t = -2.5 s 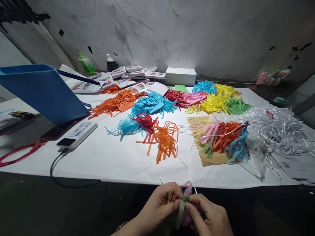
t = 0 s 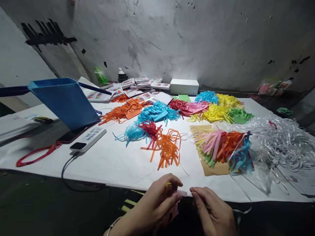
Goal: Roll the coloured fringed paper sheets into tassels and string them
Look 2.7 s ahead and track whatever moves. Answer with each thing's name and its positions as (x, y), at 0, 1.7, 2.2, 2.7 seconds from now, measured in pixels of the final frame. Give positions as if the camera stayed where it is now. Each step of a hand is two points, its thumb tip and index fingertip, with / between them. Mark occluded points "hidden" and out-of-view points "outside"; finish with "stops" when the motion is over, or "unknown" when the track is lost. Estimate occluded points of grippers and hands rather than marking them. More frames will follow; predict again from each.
yellow paper tassel: (168, 186) (173, 213) (176, 218) (172, 216)
left hand: (180, 193)/(183, 190) (182, 197)/(177, 205) (186, 202)/(182, 213) (178, 190)/(178, 201)

